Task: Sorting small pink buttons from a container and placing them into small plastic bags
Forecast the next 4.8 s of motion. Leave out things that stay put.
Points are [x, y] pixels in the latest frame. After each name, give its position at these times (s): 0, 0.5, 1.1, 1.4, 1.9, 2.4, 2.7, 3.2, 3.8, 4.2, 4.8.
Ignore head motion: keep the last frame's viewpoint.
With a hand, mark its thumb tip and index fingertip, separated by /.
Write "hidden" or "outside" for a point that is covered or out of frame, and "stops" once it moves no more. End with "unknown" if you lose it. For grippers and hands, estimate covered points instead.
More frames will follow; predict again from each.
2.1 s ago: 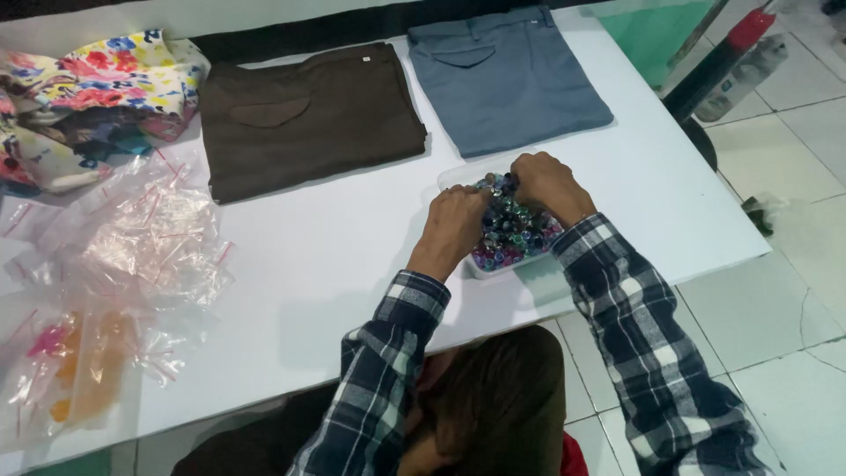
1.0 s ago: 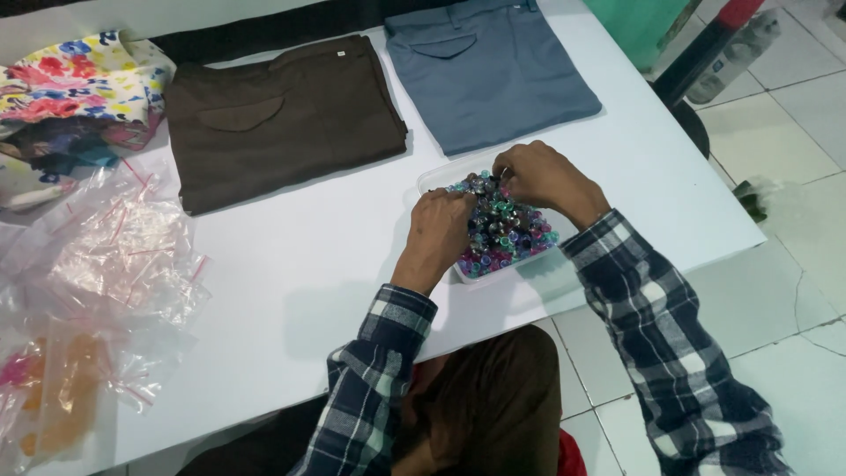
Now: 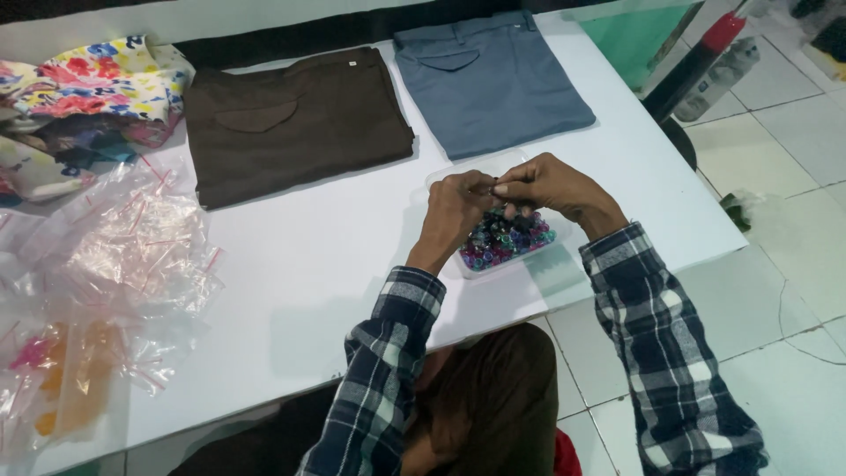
small group of pink buttons: hidden hidden hidden hidden [515, 189] [509, 187] [507, 188] [436, 199] [342, 243] stops
left hand: [493, 201]/[500, 182] [494, 202]/[499, 182] [507, 195]/[512, 177] [501, 194]/[503, 180] [500, 190]/[507, 176] [506, 194]/[511, 177] [511, 198]/[514, 182] [436, 206]/[431, 189] [338, 248]/[335, 239] [335, 251]/[333, 235] [334, 253]/[329, 239]
right hand: [500, 193]/[492, 194] [515, 194]/[500, 187] [526, 178]/[510, 176] [526, 187]/[512, 179] [525, 181]/[509, 177] [523, 187]/[512, 176] [514, 192]/[509, 176] [432, 200]/[431, 185] [343, 249]/[338, 235] [337, 247]/[333, 229] [338, 251]/[332, 231]

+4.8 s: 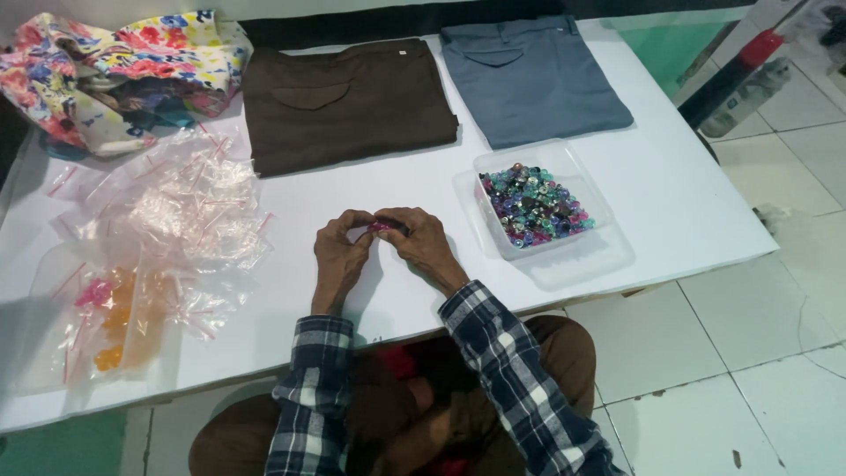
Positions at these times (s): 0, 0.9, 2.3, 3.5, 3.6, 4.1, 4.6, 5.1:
left hand: [375, 235]/[373, 222] [372, 234]/[375, 225] [523, 199]/[532, 178] [503, 206]/[523, 194] [504, 192]/[522, 180] [502, 188]/[518, 171] [504, 179]/[509, 178] [506, 184]/[510, 180]
right hand: [381, 233]/[376, 213] [382, 232]/[379, 213] [558, 170]/[549, 169] [545, 166]/[542, 156] [548, 164]/[544, 156] [542, 180]/[544, 174] [546, 177]/[539, 176] [548, 174]/[540, 176]

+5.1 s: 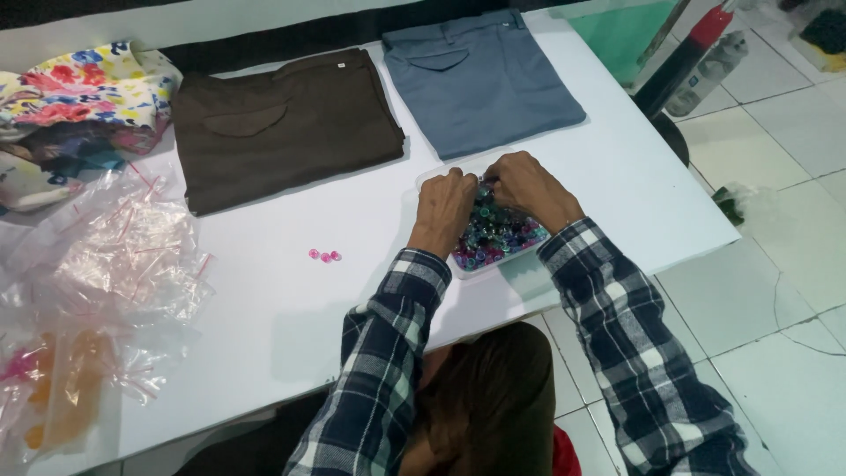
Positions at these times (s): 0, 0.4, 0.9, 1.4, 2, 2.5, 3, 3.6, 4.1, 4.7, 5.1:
left hand: [459, 195]/[463, 191] [463, 178]/[468, 171] [471, 188]/[478, 167] [477, 189]/[476, 172] [312, 291]/[307, 281] [316, 281]/[311, 269] [445, 218]/[451, 213] [449, 229]/[476, 215] [452, 226]/[475, 214] [453, 225]/[474, 213] [455, 205]/[465, 173]
right hand: [500, 184]/[493, 185] [500, 192]/[495, 191] [497, 188]/[491, 170] [474, 181]/[472, 169] [340, 281]/[336, 268] [325, 279]/[318, 270] [515, 195]/[493, 200] [528, 204]/[503, 201] [495, 197]/[496, 190] [498, 199]/[499, 192] [479, 194]/[473, 190]

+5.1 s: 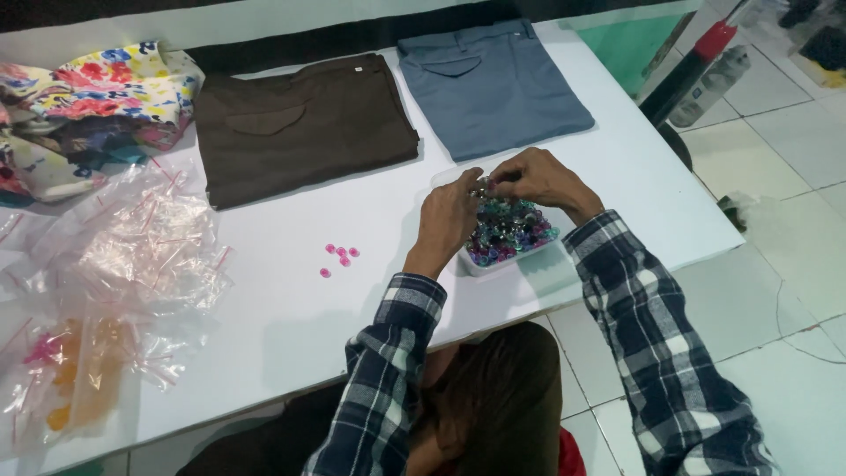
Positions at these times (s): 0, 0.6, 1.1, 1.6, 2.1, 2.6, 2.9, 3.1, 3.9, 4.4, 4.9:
left hand: [469, 203]/[479, 173] [476, 194]/[484, 180] [479, 197]/[485, 186] [481, 197]/[485, 184] [479, 198]/[487, 185] [480, 203]/[487, 190] [481, 198]/[488, 180] [488, 201]/[488, 189] [486, 198]/[490, 190] [409, 233]/[411, 229] [328, 275]/[323, 271]
right hand: [493, 192]/[487, 189] [493, 200]/[483, 190] [491, 197]/[484, 191] [517, 188]/[502, 181] [515, 208]/[509, 204] [502, 189]/[503, 187] [497, 187]/[488, 179] [499, 192]/[486, 184] [491, 191]/[482, 181] [421, 232]/[409, 223] [340, 275]/[341, 265]

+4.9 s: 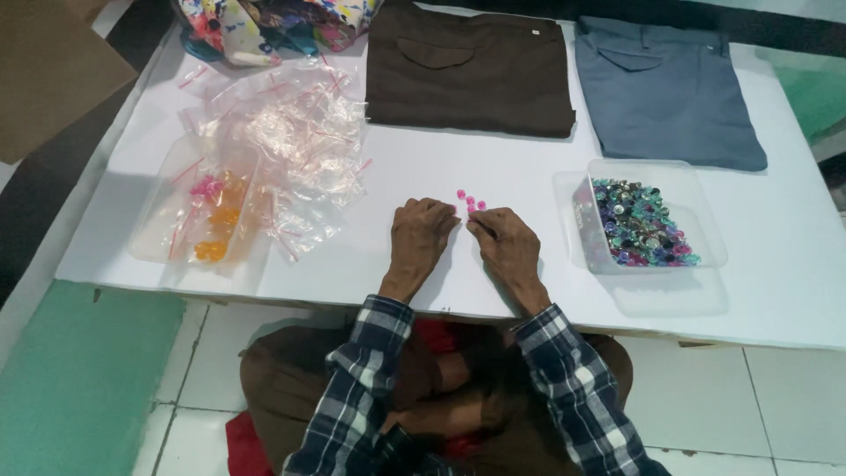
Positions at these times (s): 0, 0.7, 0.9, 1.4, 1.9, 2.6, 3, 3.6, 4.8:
left hand: [456, 220]/[453, 214] [461, 217]/[456, 199] [460, 219]/[457, 196] [459, 214]/[459, 194] [458, 215]/[456, 193] [453, 213]/[456, 197] [456, 224]/[454, 198] [486, 216]/[478, 197] [647, 208]/[655, 180]
right hand: [470, 223]/[473, 215] [469, 220]/[480, 199] [471, 219]/[482, 195] [469, 218]/[476, 193] [465, 216]/[475, 192] [466, 217]/[476, 195] [472, 220]/[482, 197] [512, 218]/[512, 205] [674, 191]/[661, 190]

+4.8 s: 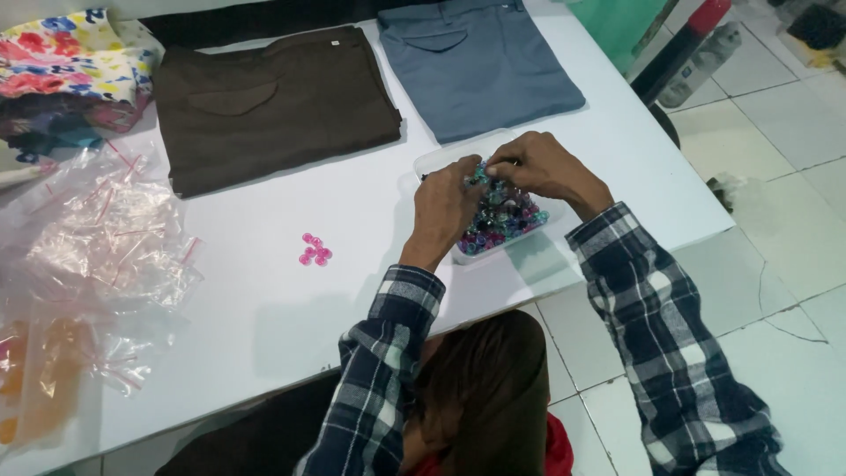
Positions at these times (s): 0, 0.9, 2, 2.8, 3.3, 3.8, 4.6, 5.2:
left hand: [480, 190]/[478, 160] [470, 178]/[472, 165] [461, 179]/[465, 156] [462, 174]/[465, 163] [462, 177]/[468, 163] [463, 178]/[466, 165] [477, 178]/[476, 164] [479, 172]/[478, 165]
right hand: [490, 169]/[483, 169] [497, 181]/[501, 180] [522, 184]/[507, 184] [495, 168]/[480, 165] [499, 170]/[493, 169] [477, 176]/[473, 169] [486, 171]/[478, 164] [484, 169]/[478, 161]

